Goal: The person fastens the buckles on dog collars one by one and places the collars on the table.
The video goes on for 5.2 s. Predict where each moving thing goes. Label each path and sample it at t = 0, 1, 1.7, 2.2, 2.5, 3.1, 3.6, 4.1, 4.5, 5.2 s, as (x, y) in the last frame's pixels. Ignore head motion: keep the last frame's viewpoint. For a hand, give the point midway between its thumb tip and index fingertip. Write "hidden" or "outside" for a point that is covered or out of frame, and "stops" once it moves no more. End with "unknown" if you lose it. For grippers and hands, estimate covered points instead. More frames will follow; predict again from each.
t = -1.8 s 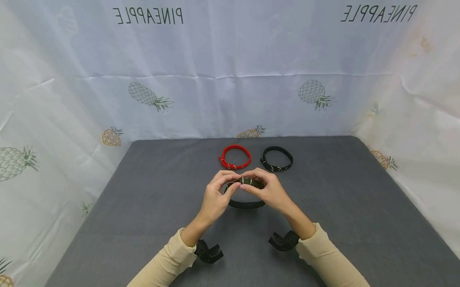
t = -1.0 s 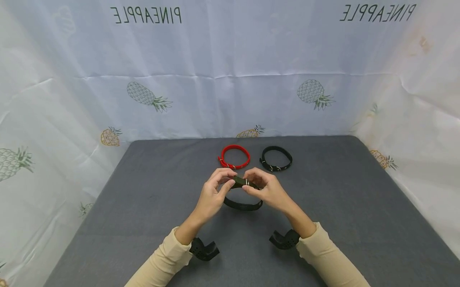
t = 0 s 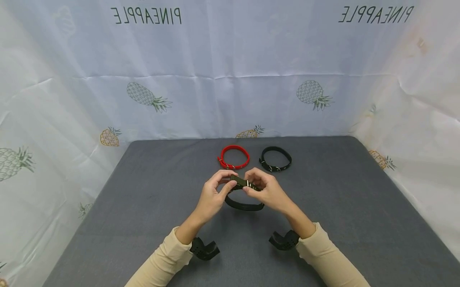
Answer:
right hand: (243, 187) (246, 183) (242, 183) (241, 183) (241, 185) (241, 186) (246, 178) (250, 176) (252, 174) (246, 176)

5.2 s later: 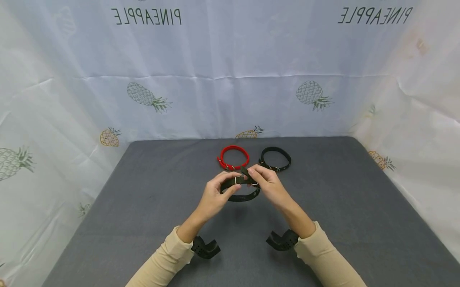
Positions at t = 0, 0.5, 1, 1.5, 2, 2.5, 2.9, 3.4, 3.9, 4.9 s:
left hand: (241, 183) (241, 184) (239, 182) (238, 182) (239, 182) (237, 183) (234, 179) (234, 180) (225, 175) (219, 180)
right hand: (246, 176) (249, 179) (248, 183) (246, 183) (244, 179) (240, 180) (246, 182) (245, 185) (251, 184) (251, 185)

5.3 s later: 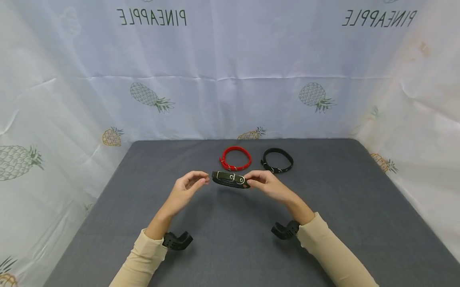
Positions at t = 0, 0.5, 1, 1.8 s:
dark olive green dog collar: (231, 180) (212, 166) (201, 160) (201, 161)
left hand: (206, 180) (205, 193) stops
right hand: (245, 183) (224, 172) (209, 167) (203, 169)

